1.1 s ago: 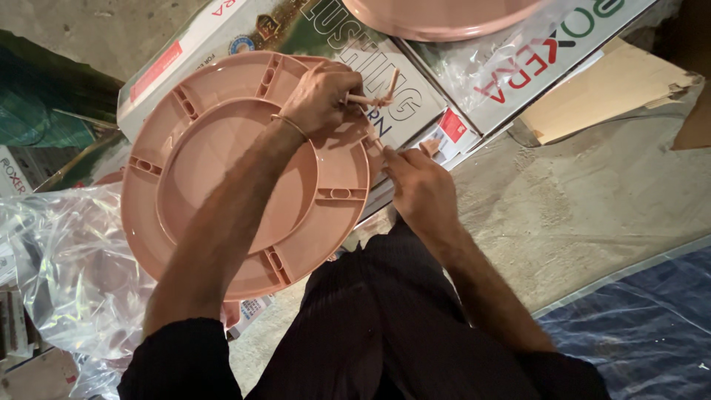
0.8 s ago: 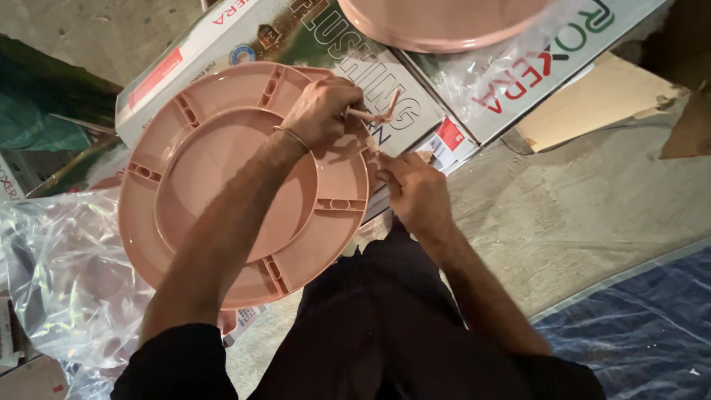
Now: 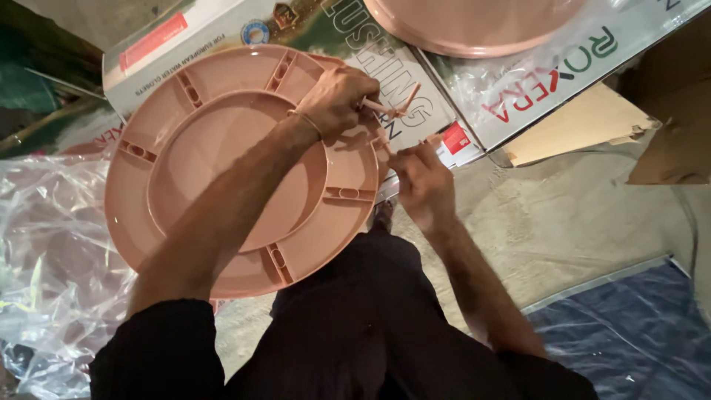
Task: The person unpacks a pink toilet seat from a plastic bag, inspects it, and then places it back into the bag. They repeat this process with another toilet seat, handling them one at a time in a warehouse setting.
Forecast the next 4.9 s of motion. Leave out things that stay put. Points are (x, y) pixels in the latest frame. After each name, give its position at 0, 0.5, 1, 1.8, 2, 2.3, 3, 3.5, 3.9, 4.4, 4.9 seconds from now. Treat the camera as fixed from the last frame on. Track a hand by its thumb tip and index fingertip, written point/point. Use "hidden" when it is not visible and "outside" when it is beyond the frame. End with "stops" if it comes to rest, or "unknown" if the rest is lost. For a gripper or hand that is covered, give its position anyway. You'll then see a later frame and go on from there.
pink toilet seat with lid: (242, 172) (237, 171) (228, 178) (234, 185) (236, 187) (235, 188) (231, 185) (238, 188) (233, 189) (226, 184) (227, 183)
pink plastic hinge bolt: (416, 149) (402, 160) (405, 147) (411, 150) (411, 151) (415, 154) (414, 166) (420, 174) (419, 171) (413, 173) (397, 183)
pink plastic hinge bolt: (393, 111) (398, 109) (438, 91) (350, 32) (348, 35) (345, 41) (339, 66) (346, 71) (343, 71) (339, 75) (356, 83)
left hand: (368, 113)/(367, 104) (366, 113)/(371, 103) (350, 91)/(364, 56) (322, 75)/(321, 69) (322, 74)/(320, 68) (323, 69)/(325, 69) (326, 68)/(332, 65) (334, 73)/(333, 73) (334, 75)/(333, 70) (330, 76)/(330, 77) (107, 184)/(82, 178)
right hand: (400, 165)/(394, 161) (392, 156)/(395, 153) (444, 85)/(441, 74) (357, 34)/(335, 29) (356, 38)/(334, 37) (354, 44)/(330, 49) (372, 124)/(335, 65) (359, 69)/(341, 69) (359, 64)/(336, 68) (362, 87)/(343, 81) (388, 131)/(386, 117)

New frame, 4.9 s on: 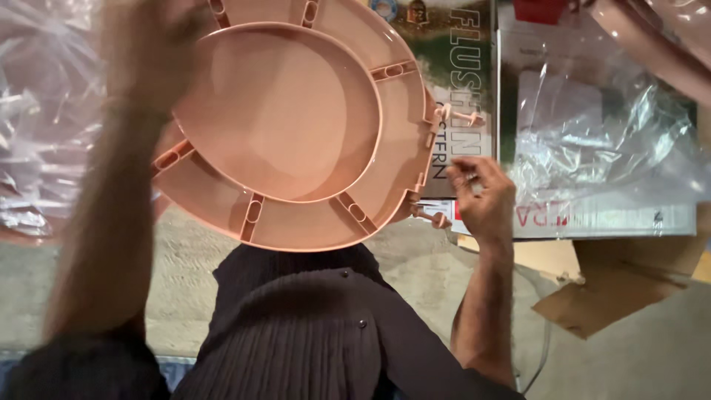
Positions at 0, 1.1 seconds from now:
pink toilet seat with lid: (278, 113) (301, 111)
left hand: (164, 29)/(143, 4) (172, 171)/(177, 153)
right hand: (448, 169)/(453, 157) (500, 138)/(502, 126)

